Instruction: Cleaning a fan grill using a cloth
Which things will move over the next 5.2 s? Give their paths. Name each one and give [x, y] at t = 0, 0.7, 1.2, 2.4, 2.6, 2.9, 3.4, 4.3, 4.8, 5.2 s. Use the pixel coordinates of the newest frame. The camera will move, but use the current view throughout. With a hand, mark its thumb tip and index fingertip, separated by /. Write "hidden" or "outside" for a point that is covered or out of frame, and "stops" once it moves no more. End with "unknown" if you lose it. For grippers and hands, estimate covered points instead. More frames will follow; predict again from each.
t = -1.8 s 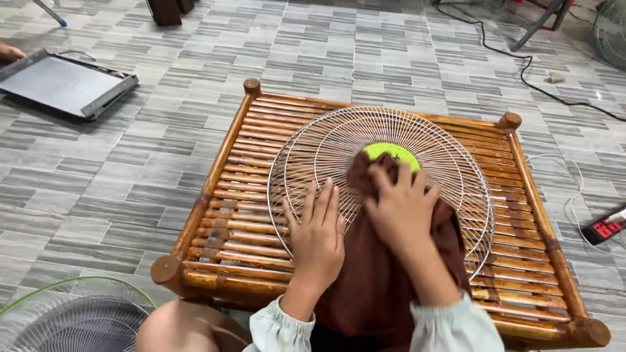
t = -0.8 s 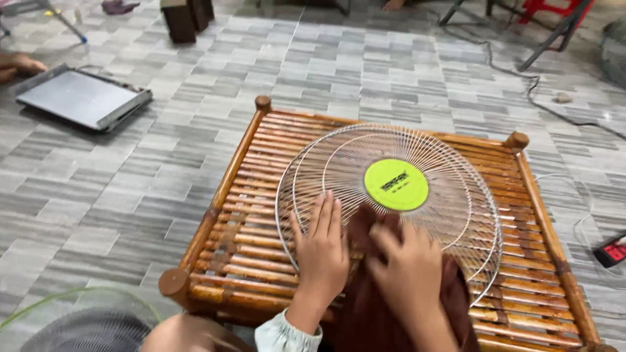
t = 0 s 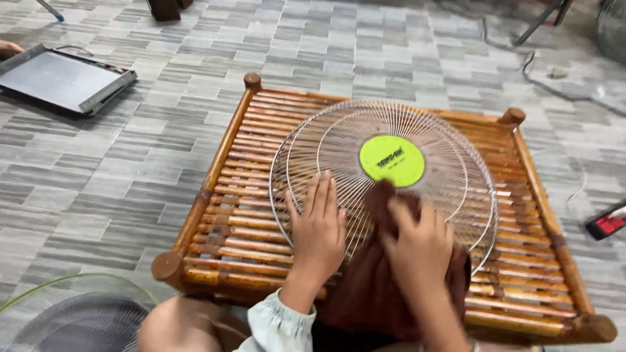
dark brown cloth: [381, 269] [391, 267] [403, 278] [417, 271] [405, 252] [425, 277] [422, 257] [457, 256] [477, 264] [448, 236]
white wire fan grill with green hub: [386, 182] [388, 180] [393, 188] [396, 187] [397, 189] [399, 187] [399, 180] [395, 184] [398, 191] [397, 190]
left hand: [343, 210]/[332, 179] [351, 222]/[350, 191] [354, 219]/[352, 193] [357, 220]/[360, 195] [358, 219]/[361, 194] [358, 219]/[361, 194] [358, 215]/[365, 192] [351, 214]/[358, 191] [351, 217]/[360, 195] [349, 217]/[359, 195]
right hand: [384, 227]/[394, 203] [397, 207]/[405, 187] [405, 242]/[415, 213] [423, 222]/[436, 205] [408, 177]/[421, 169] [438, 229]/[450, 213] [427, 203]/[436, 185] [445, 206]/[444, 187] [467, 219]/[467, 199] [430, 182]/[428, 168]

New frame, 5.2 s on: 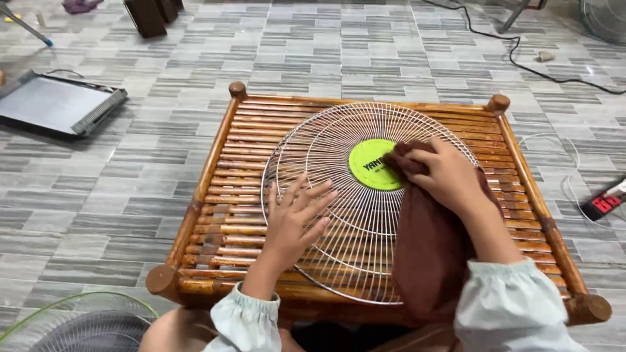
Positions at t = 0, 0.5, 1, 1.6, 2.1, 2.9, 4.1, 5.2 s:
dark brown cloth: [432, 230] [440, 230] [445, 226] [439, 219] [434, 198] [418, 202] [395, 179] [414, 202]
white wire fan grill with green hub: [375, 188] [375, 186] [374, 186] [373, 187] [367, 188] [360, 182] [358, 182] [359, 193]
left hand: [330, 219]/[339, 196] [330, 217]/[339, 195] [330, 216]/[339, 195] [329, 218]/[338, 196] [326, 219]/[335, 198] [324, 218]/[332, 197] [326, 225]/[330, 198] [339, 244]/[334, 209]
right hand: [411, 177]/[408, 163] [412, 179]/[412, 164] [419, 170]/[422, 155] [400, 161]/[407, 148] [413, 139]/[423, 127] [384, 147]/[393, 132] [358, 118]/[366, 108] [365, 161]/[368, 144]

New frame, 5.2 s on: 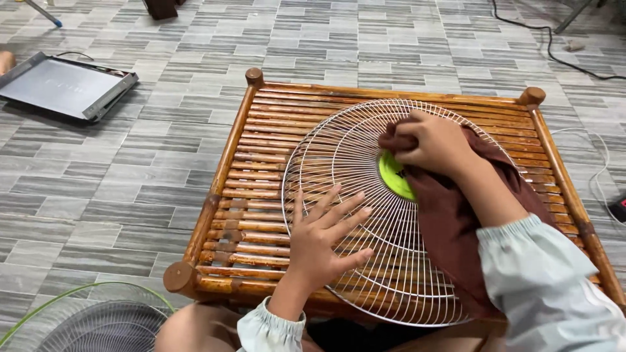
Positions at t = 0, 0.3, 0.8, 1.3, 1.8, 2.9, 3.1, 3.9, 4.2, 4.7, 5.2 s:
dark brown cloth: [452, 205] [434, 199] [433, 200] [418, 196] [428, 199] [436, 210] [423, 208] [425, 211] [429, 220] [436, 217] [452, 237]
left hand: [378, 252]/[373, 213] [375, 249]/[372, 213] [374, 250]/[372, 214] [372, 253]/[372, 214] [372, 251]/[372, 211] [376, 248]/[348, 214] [376, 247]/[344, 216] [375, 250]/[336, 223] [372, 244]/[337, 220] [369, 250]/[335, 207] [375, 247]/[338, 213]
right hand: [399, 159]/[402, 141] [377, 149]/[380, 132] [374, 150]/[379, 134] [352, 151]/[357, 136] [367, 157]/[369, 142] [376, 171]/[379, 154] [347, 178]/[350, 160] [332, 194]/[339, 178] [361, 184]/[365, 166] [337, 219]/[337, 195] [372, 212]/[376, 192]

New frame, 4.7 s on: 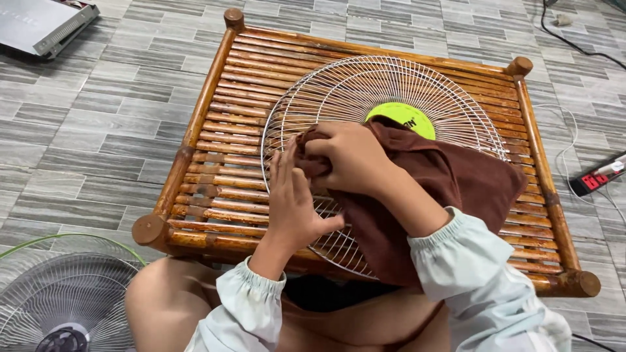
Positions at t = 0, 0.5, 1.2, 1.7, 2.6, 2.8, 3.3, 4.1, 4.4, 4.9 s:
dark brown cloth: [416, 186] [429, 206] [421, 197] [414, 190] [422, 181] [426, 198] [413, 193] [435, 180] [424, 178] [419, 184]
left hand: [347, 215]/[315, 170] [353, 213]/[317, 177] [352, 213]/[320, 185] [353, 213]/[323, 185] [355, 212]/[322, 185] [355, 211]/[323, 184] [354, 209]/[323, 183] [355, 212]/[325, 188] stops
right hand: [316, 183]/[318, 159] [352, 178]/[358, 157] [368, 140]/[363, 123] [380, 126]/[373, 115] [401, 108]/[409, 102] [382, 137]/[388, 126] [372, 122]/[382, 113] [421, 110]/[436, 96] [391, 107]/[406, 93] [399, 110]/[399, 103]

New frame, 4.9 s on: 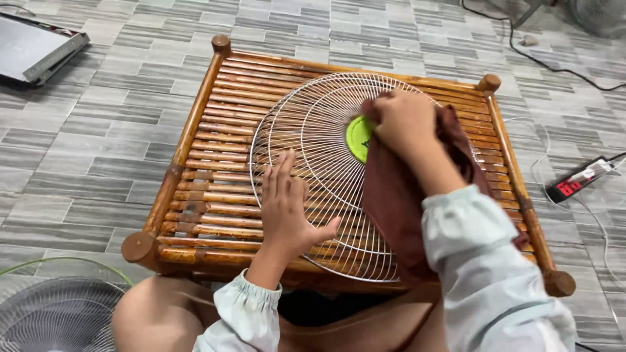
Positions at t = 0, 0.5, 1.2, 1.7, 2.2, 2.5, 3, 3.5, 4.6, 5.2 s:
dark brown cloth: [403, 191] [402, 200] [418, 198] [423, 202] [425, 212] [431, 220] [454, 256] [434, 224] [423, 253] [379, 223]
white wire fan grill with green hub: [366, 164] [365, 163] [370, 163] [371, 161] [372, 157] [371, 157] [369, 157] [366, 147] [367, 154] [368, 152]
left hand: [340, 219]/[310, 199] [339, 215]/[309, 197] [339, 213]/[310, 194] [340, 216]/[308, 193] [342, 213]/[309, 192] [337, 208]/[309, 193] [341, 219]/[324, 177] [335, 211]/[323, 176] [332, 215]/[321, 182] [328, 220]/[324, 183]
right hand: [380, 121]/[380, 115] [364, 136]/[368, 124] [400, 129]/[405, 123] [405, 138]/[414, 129] [389, 153]/[400, 145] [396, 170]/[406, 145] [392, 254]/[405, 240] [365, 170]/[382, 158] [354, 228]/[371, 214] [364, 158]/[378, 142]

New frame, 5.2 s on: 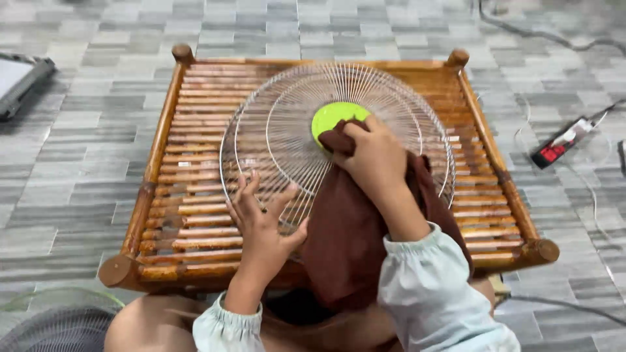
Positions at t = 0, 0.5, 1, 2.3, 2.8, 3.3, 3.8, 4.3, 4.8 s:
dark brown cloth: [357, 220] [395, 277] [348, 209] [382, 256] [368, 242] [377, 258] [360, 230] [394, 262] [358, 214]
white wire fan grill with green hub: [338, 152] [339, 157] [338, 153] [337, 157] [336, 158] [347, 168] [343, 165] [333, 159] [334, 155]
left hand: [307, 223]/[297, 186] [302, 216]/[292, 185] [297, 216]/[289, 182] [294, 214]/[282, 181] [293, 215]/[283, 186] [295, 221]/[286, 191] [293, 219]/[285, 191] [291, 208]/[278, 181] [292, 209]/[280, 178]
right hand: [336, 158]/[347, 140] [357, 274]/[363, 262] [331, 146]/[348, 127] [358, 213]/[372, 196] [355, 178]/[370, 167] [364, 222]/[378, 212] [351, 164]/[367, 154] [384, 238]/[397, 221] [343, 152]/[362, 138]

